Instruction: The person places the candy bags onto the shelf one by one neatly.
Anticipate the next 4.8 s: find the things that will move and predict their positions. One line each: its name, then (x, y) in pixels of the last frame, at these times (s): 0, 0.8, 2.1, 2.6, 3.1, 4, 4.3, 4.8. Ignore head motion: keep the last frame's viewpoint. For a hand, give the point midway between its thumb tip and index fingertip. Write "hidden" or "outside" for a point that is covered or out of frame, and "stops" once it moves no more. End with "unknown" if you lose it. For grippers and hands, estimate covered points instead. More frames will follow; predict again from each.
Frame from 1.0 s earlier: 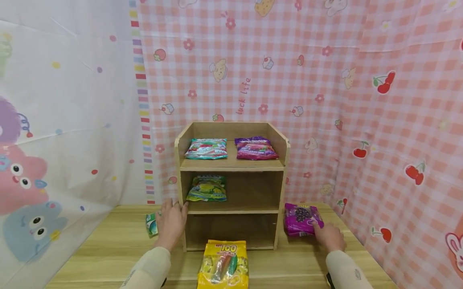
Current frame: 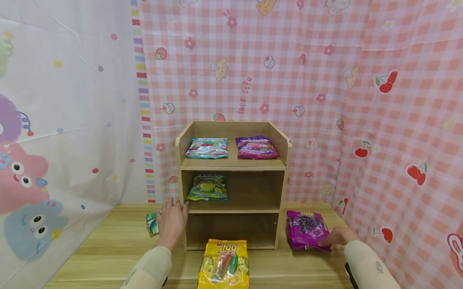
purple grape candy bag: (306, 225) (307, 230) (307, 231) (303, 232) (300, 229) (313, 208) (315, 202) (295, 200)

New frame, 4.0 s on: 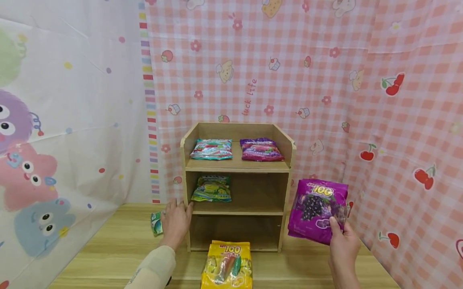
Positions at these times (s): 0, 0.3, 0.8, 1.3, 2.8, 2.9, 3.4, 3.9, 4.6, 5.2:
purple grape candy bag: (318, 211) (319, 205) (299, 203) (276, 208) (259, 199) (259, 199) (259, 199) (260, 198) (259, 193) (256, 189)
right hand: (325, 210) (328, 207) (311, 206) (288, 208) (277, 196) (269, 199) (250, 216) (252, 212) (249, 211) (247, 217)

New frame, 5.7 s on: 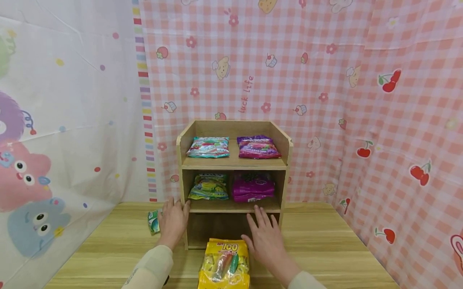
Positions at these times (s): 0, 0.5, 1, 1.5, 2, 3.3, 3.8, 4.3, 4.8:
yellow mango candy bag: (225, 265) (225, 265) (225, 265) (225, 265) (224, 265) (250, 241) stops
right hand: (243, 221) (242, 232) (244, 247) (242, 265) (239, 263) (262, 230) (264, 232) (265, 232) (242, 266)

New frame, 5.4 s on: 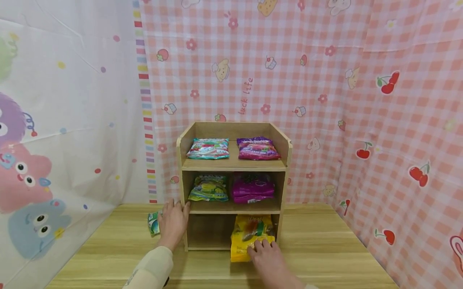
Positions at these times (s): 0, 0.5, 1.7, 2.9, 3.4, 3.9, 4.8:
left hand: (187, 200) (187, 201) (187, 202) (187, 202) (187, 202) (187, 201) (177, 208)
right hand: (250, 249) (254, 236) (245, 251) (262, 218) (281, 183) stops

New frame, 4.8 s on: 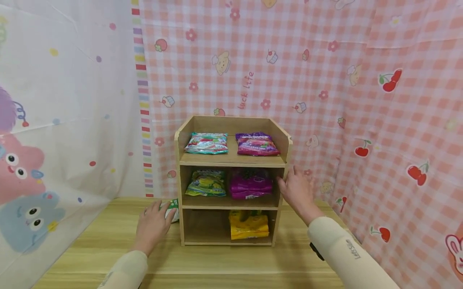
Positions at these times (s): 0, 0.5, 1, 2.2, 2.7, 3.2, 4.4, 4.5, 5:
green Fox's candy bag: (167, 211) (167, 211) hidden (164, 234) (163, 234) (162, 234) (160, 239) stops
left hand: (174, 203) (162, 221) unknown

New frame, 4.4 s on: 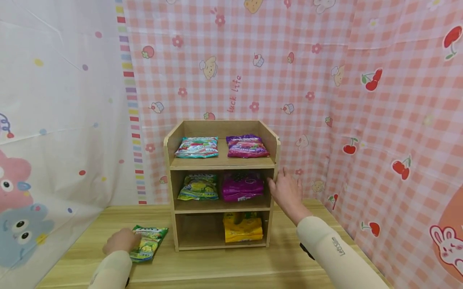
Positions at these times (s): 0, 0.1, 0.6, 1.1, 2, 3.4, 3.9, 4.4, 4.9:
green Fox's candy bag: (147, 243) (147, 243) (145, 246) (147, 244) (143, 232) (203, 241) (201, 238) stops
left hand: (139, 231) (138, 232) (142, 240) (143, 240) (142, 233) (198, 235) (192, 229) (194, 231) (201, 248)

